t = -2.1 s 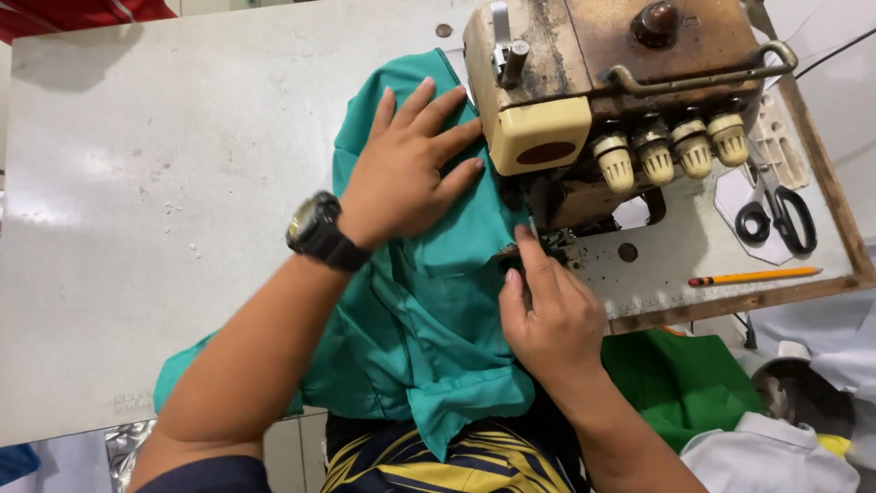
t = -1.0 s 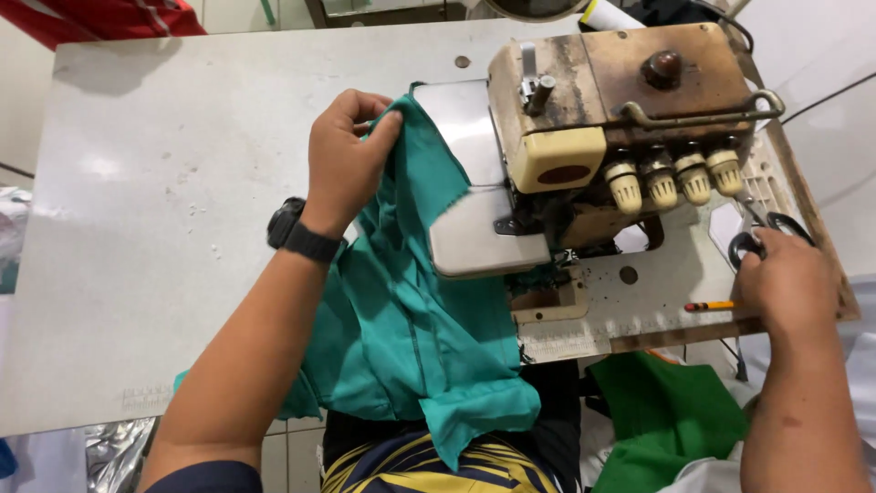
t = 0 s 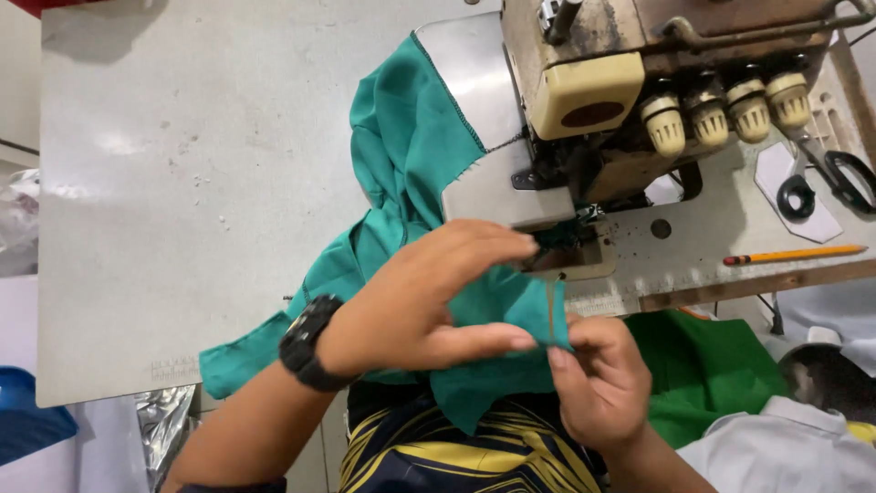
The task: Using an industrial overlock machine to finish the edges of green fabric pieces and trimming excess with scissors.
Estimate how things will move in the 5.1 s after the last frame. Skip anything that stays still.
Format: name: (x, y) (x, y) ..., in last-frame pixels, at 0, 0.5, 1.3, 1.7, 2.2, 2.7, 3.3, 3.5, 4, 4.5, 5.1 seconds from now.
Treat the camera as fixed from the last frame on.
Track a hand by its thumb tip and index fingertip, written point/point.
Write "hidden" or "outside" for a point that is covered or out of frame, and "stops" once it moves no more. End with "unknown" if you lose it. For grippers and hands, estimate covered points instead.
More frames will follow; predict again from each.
teal green fabric garment: (411, 233) (458, 294) (476, 279) (476, 278) (465, 257) (461, 255) (465, 250) (456, 229) (443, 228) (451, 253) (459, 228)
left hand: (522, 347)/(529, 252) (524, 213)/(505, 204) (516, 177)/(494, 178) (516, 177)/(493, 177) (504, 130)/(480, 131) (513, 131)/(503, 114) (516, 103)/(489, 112) (502, 57)/(478, 70) (455, 17)/(446, 23) (511, 150)/(511, 126) (497, 88)/(510, 48)
right hand: (559, 352)/(566, 342) (526, 311)/(514, 302) (544, 311)/(546, 326) (541, 327)/(546, 343) (537, 320)/(551, 345) (547, 333)/(538, 340) (546, 320)/(543, 336) (545, 289)/(538, 301) (560, 244)/(552, 244) (560, 297)/(554, 299) (553, 263)/(543, 271)

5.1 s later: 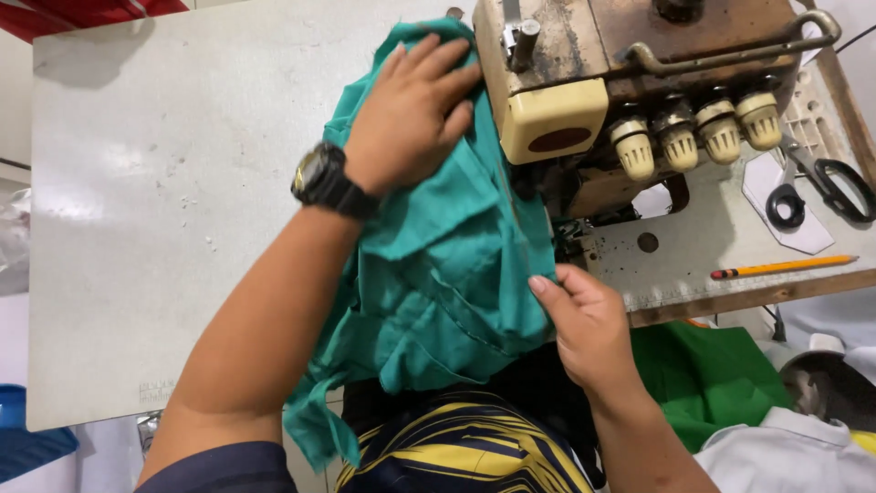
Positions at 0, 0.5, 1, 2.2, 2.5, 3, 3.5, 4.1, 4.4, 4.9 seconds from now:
teal green fabric garment: (438, 246) (420, 229) (362, 236) (321, 225) (309, 216) (372, 202) (323, 220) (329, 226) stops
black-handled scissors: (810, 183) (810, 183) (810, 183) (810, 183) (810, 183) (810, 183) (806, 185) (826, 236) (815, 340) (521, 288)
left hand: (472, 106)/(485, 65) (344, 263)/(303, 224) (286, 219)/(237, 168) (480, 104)/(495, 64) (483, 112)/(498, 70) (417, 22)/(389, 54) (304, 72)/(306, 105) (288, 188)/(279, 215) (282, 202)/(273, 224) (285, 212)/(276, 238)
right hand: (535, 279)/(525, 287) (524, 290)/(517, 285) (525, 295)/(514, 278) (536, 275)/(543, 262) (530, 269)/(534, 228) (632, 254)/(641, 238) (830, 212)/(830, 176) (831, 237)/(841, 213) (777, 407)/(743, 317) (527, 308)/(487, 297)

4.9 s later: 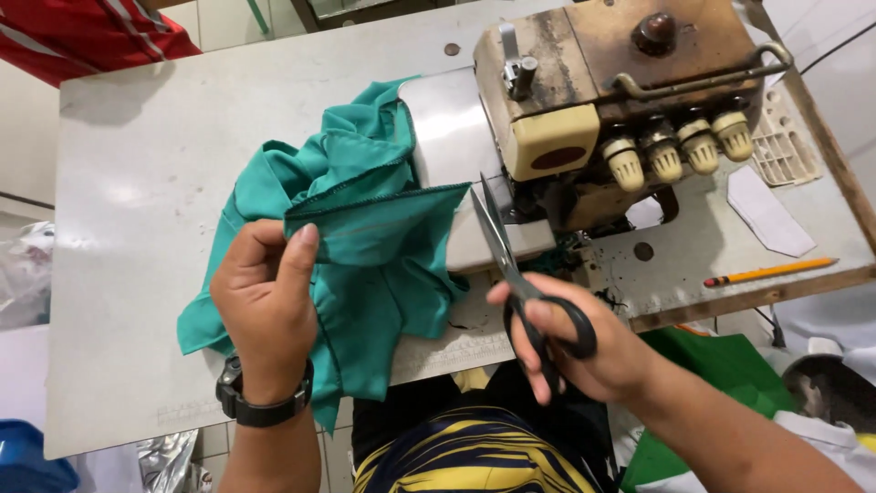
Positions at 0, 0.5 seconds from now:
black-handled scissors: (524, 294) (501, 262)
right hand: (531, 311)/(492, 306) (496, 276)/(475, 267)

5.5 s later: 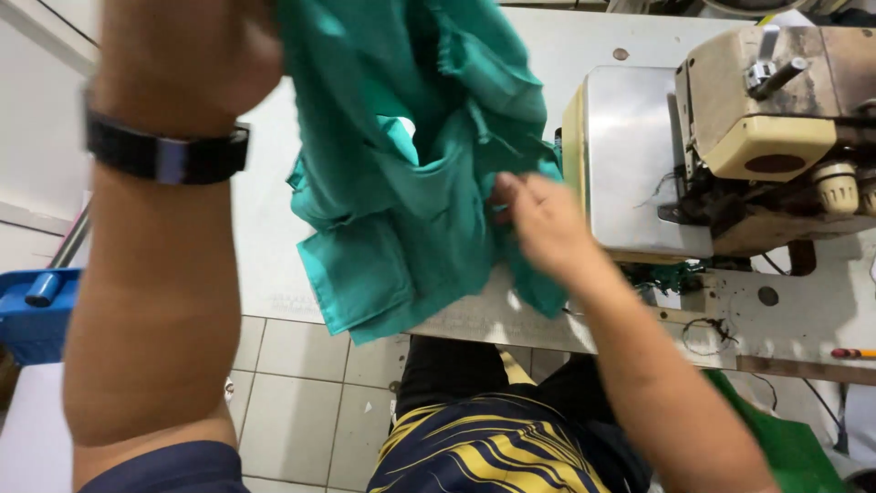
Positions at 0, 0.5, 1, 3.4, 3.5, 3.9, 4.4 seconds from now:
teal green fabric garment: (418, 171) (377, 165) (441, 256) (524, 313) (536, 299) (592, 314) (574, 325)
right hand: (497, 180)/(500, 207) (515, 166)/(497, 146) (498, 373)/(475, 370) unknown

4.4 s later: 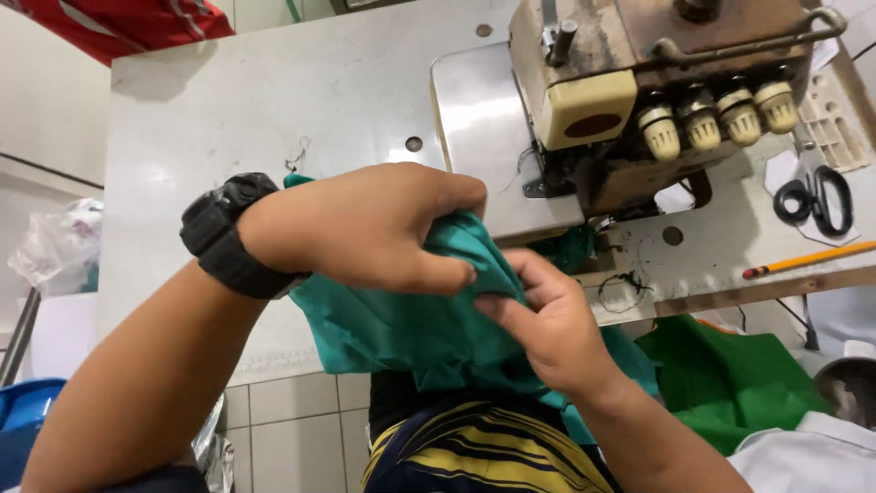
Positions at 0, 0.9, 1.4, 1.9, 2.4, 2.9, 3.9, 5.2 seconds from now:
teal green fabric garment: (438, 322) (441, 289) (455, 300) (470, 292) (497, 310) (504, 300) (511, 289) (509, 277)
left hand: (458, 269)/(437, 244) (463, 199)/(458, 201) (449, 179)/(457, 178) (492, 191)/(501, 179) (516, 232)/(511, 220) (513, 235)/(511, 171) (537, 187)/(524, 187) (528, 172)/(522, 150)
right hand: (481, 307)/(489, 266) (530, 320)/(534, 287) (560, 324)/(564, 325) (552, 361)/(562, 317) (551, 277)/(541, 280) (531, 319)/(516, 300) (545, 337)/(525, 322) (558, 324)/(552, 327)

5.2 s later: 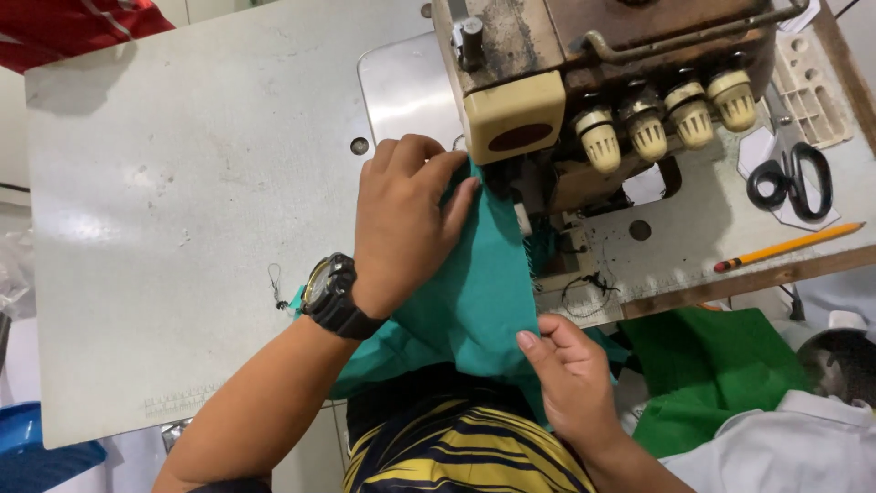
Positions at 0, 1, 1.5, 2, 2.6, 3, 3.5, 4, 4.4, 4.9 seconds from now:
teal green fabric garment: (465, 294) (436, 260) (442, 272) (431, 252) (423, 237) (388, 245) (395, 239) (404, 242) (398, 240) (399, 230)
left hand: (473, 182)/(465, 158) (423, 69)/(411, 73) (444, 93)/(430, 99) (415, 32)/(402, 36) (346, 215)/(302, 175) (212, 195)/(191, 172) (475, 147)/(466, 133) (454, 101)/(441, 95) (450, 69)/(437, 64) (415, 31)/(409, 28)
right hand: (524, 337)/(518, 338) (520, 288)/(517, 295) (528, 352)/(515, 347) (523, 306)/(516, 317) (533, 272)/(527, 257) (514, 288)/(508, 258) (518, 290)/(509, 275) (505, 259)/(505, 260) (522, 269)/(537, 232) (518, 265)/(516, 228)

